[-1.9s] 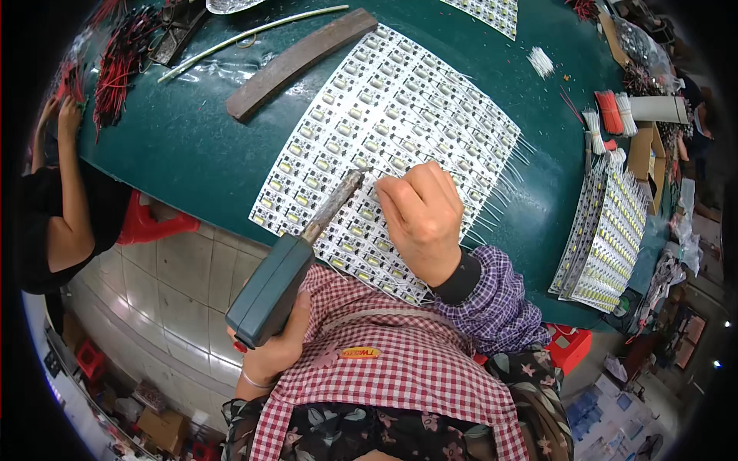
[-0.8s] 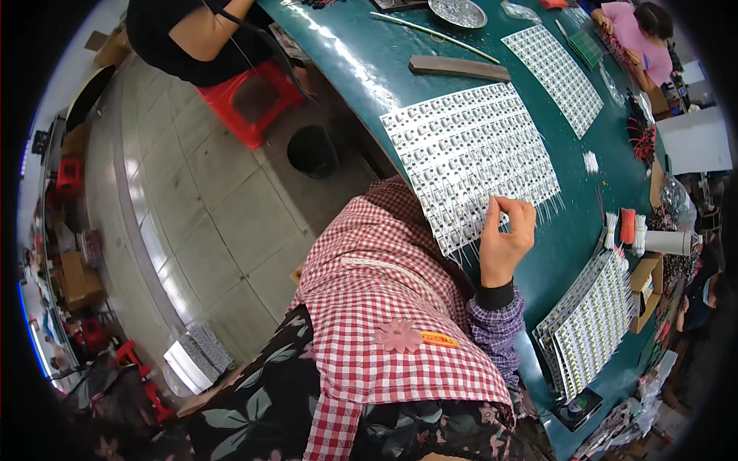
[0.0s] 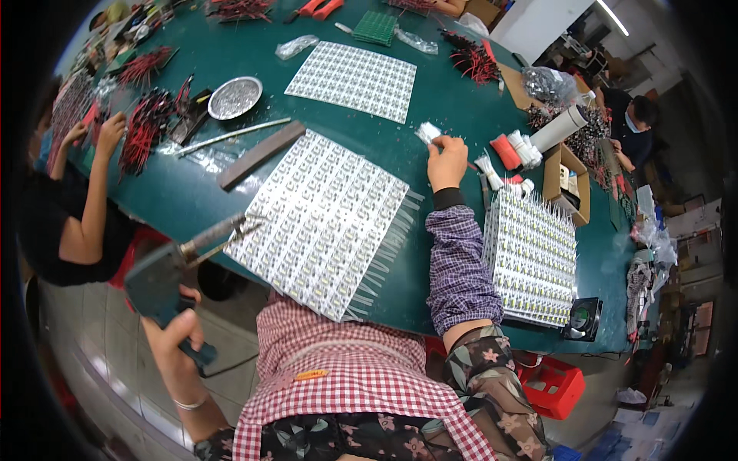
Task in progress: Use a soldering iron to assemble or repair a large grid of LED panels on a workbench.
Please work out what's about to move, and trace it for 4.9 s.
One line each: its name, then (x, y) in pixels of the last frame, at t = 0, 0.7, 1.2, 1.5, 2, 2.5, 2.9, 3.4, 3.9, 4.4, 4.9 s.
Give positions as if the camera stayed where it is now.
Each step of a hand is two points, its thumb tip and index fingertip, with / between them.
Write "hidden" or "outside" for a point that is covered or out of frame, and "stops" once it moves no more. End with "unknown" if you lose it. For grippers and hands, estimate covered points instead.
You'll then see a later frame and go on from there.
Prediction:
dark green soldering gun: (170, 271) (212, 247) (212, 252) (209, 254) (215, 254) (210, 268) (234, 290) (250, 290) (240, 303) (241, 302) (246, 296)
small bunch of short white wires: hidden (429, 135) (427, 134) (427, 134) (398, 164) (349, 217) (306, 242) (302, 239) hidden hidden hidden
left hand: (186, 317)/(177, 286) (223, 280)/(212, 253) (224, 286)/(213, 258) (225, 287)/(214, 262) (228, 284)/(221, 265) (224, 300)/(213, 269) (247, 319)/(232, 296) (257, 316)/(252, 307) (251, 325)/(244, 311) (251, 325)/(245, 317) (253, 319)/(248, 309)
right hand: (432, 147)/(436, 144) (430, 141)/(436, 138) (433, 144)/(434, 141) (435, 143)/(434, 139) (423, 144)/(421, 144) (336, 215)/(328, 207) (324, 245)/(309, 235) (324, 244)/(309, 234) (320, 245)/(309, 235) (314, 255)/(304, 241) (310, 253)/(302, 243)

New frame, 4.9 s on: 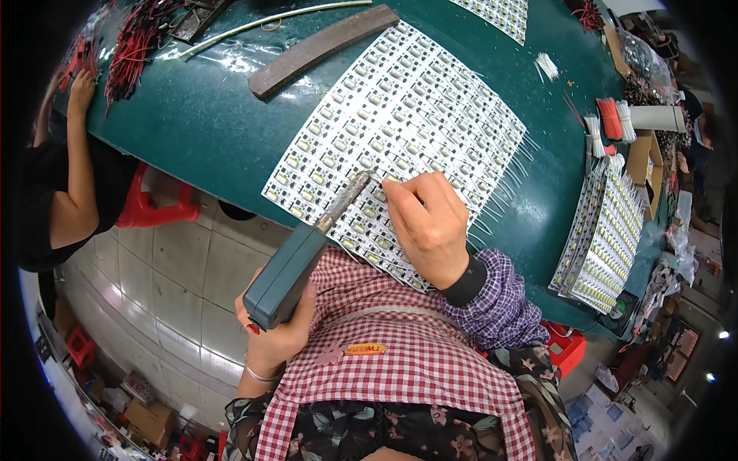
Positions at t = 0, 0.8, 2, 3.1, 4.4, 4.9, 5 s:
dark green soldering gun: (297, 256) (281, 268) (293, 274) (293, 275) (285, 277) (289, 275) (291, 275)
left hand: (309, 288)/(302, 277) (302, 299)/(290, 285) (305, 305)/(296, 291) stops
right hand: (395, 196)/(389, 185) (400, 201)/(394, 185) (401, 205)/(389, 189) (402, 207)/(391, 190) (394, 219)/(392, 207) (384, 211)/(382, 202) (384, 211)/(382, 202)

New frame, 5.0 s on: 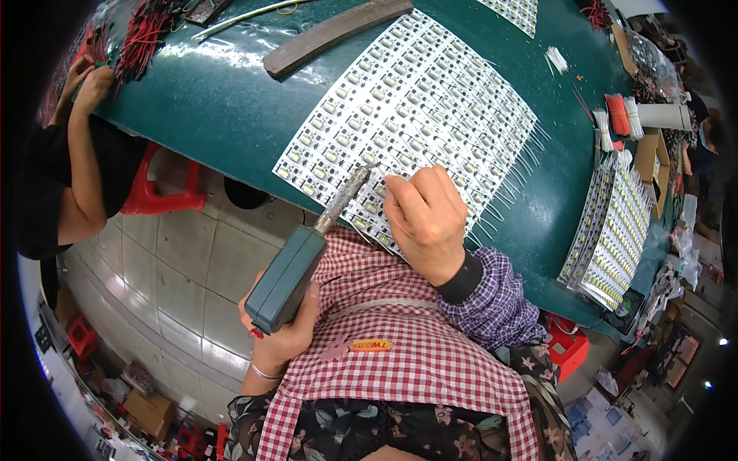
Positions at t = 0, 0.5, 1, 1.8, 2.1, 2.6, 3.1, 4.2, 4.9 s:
dark green soldering gun: (297, 258) (304, 253) (289, 260) (287, 267) (295, 265) (292, 270) (287, 273) (297, 268) (283, 279)
left hand: (310, 290)/(302, 275) (314, 287)/(307, 273) (306, 291)/(294, 273) (306, 299)/(294, 285) (307, 300)/(299, 284) (308, 302)/(297, 286) (305, 303)/(293, 287) (309, 302)/(300, 287) (301, 308)/(288, 292)
right hand: (395, 193)/(394, 182) (398, 196)/(394, 181) (399, 200)/(394, 181) (402, 195)/(392, 185) (404, 193)/(392, 184) (407, 196)/(391, 183) (412, 203)/(401, 189) (390, 211)/(381, 191) (395, 210)/(388, 196)

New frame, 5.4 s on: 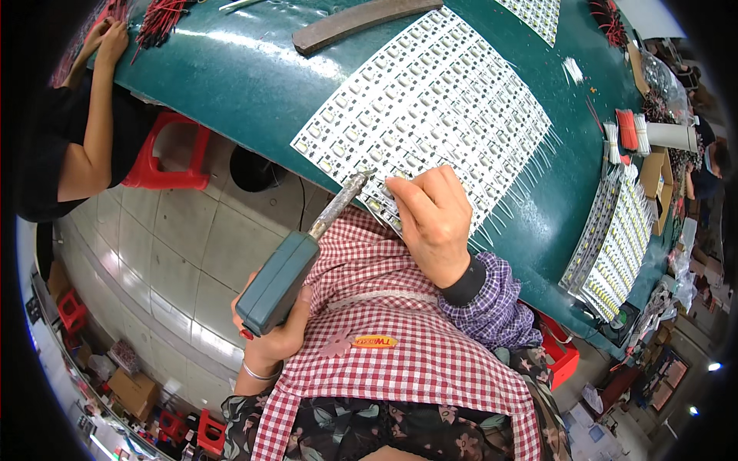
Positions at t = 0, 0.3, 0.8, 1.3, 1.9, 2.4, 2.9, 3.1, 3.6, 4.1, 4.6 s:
dark green soldering gun: (289, 263) (297, 260) (286, 267) (298, 261) (284, 265) (289, 266) (296, 263) (276, 270) (255, 258) (259, 128) (274, 77)
white LED panel with wire leads: (426, 128) (426, 128) (426, 128) (426, 128) (426, 128) (426, 128) (426, 128) (426, 128) (426, 128) (442, 128) (455, 140)
left hand: (302, 296)/(293, 279) (306, 294)/(299, 279) (301, 297)/(290, 280) (307, 293)/(299, 279) (303, 297)/(291, 282) (303, 299)/(293, 283) (306, 296)/(300, 282) (299, 299)/(287, 280) (284, 285)/(262, 258) (292, 166)/(290, 145) (311, 126)/(306, 101)
right hand: (403, 195)/(396, 184) (404, 195)/(396, 183) (403, 195)/(396, 183) (403, 196)/(396, 183) (401, 195)/(397, 183) (391, 197)/(390, 195) (390, 199)/(388, 195) (389, 201)/(388, 197) (390, 218)/(398, 174) (421, 243)/(434, 188) (420, 253)/(437, 196)

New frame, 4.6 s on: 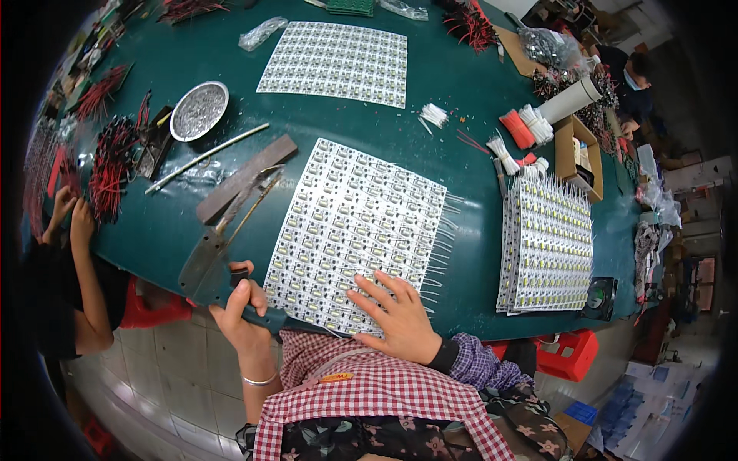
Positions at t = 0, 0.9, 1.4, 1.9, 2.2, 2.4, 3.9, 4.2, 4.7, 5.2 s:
dark green soldering gun: (209, 256) (195, 236) (187, 207) (252, 194) (282, 207) (292, 207) (292, 215) (298, 210) (303, 210) (295, 217)
small bunch of short white wires: hidden (432, 120) (432, 114) (361, 148) (360, 159) (359, 160) (364, 159) (356, 165) (355, 165) hidden
left hand: (242, 282)/(235, 264) (229, 264)/(216, 240) (228, 252)/(206, 217) (281, 228)/(251, 196) (298, 242)/(284, 219) (310, 237)/(298, 228) (307, 240)/(297, 231) (310, 236)/(303, 228) (312, 236)/(304, 228) (310, 244)/(300, 234)
right hand: (358, 335)/(351, 292) (438, 120)/(438, 120) (438, 124)/(437, 116) (375, 153)/(371, 146) (380, 165)/(369, 156) (380, 167)/(369, 157) (381, 172)/(373, 158) (372, 177)/(365, 163) stops

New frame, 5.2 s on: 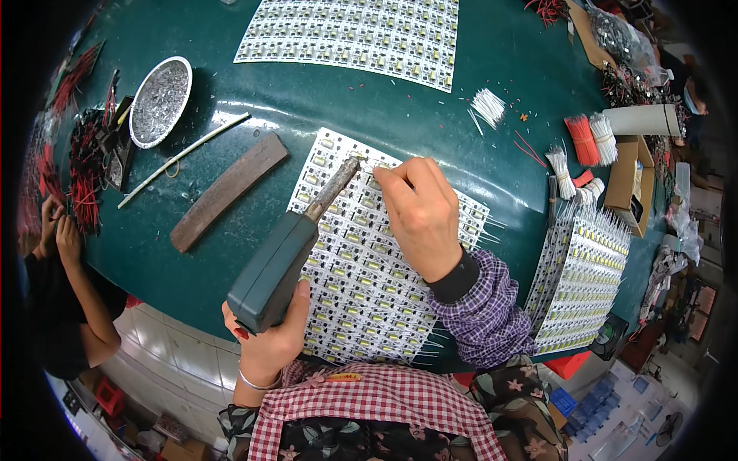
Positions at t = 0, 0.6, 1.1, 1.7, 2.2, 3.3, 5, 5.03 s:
dark green soldering gun: (286, 250) (283, 256) (286, 258) (292, 257) (284, 261) (280, 262) (203, 244) (206, 249)
left hand: (306, 286)/(292, 275) (300, 289)/(288, 281) (303, 292)/(291, 282) (303, 292)/(292, 284) (300, 296)/(290, 287) (297, 296)/(286, 285) (276, 281)/(240, 252) (277, 282)/(241, 256)
right hand: (392, 192)/(383, 173) (395, 198)/(385, 184) (395, 197)/(383, 185) (389, 193)/(381, 183) (394, 199)/(384, 184) (385, 210)/(373, 196) (332, 263)/(321, 251) (328, 264)/(316, 253)

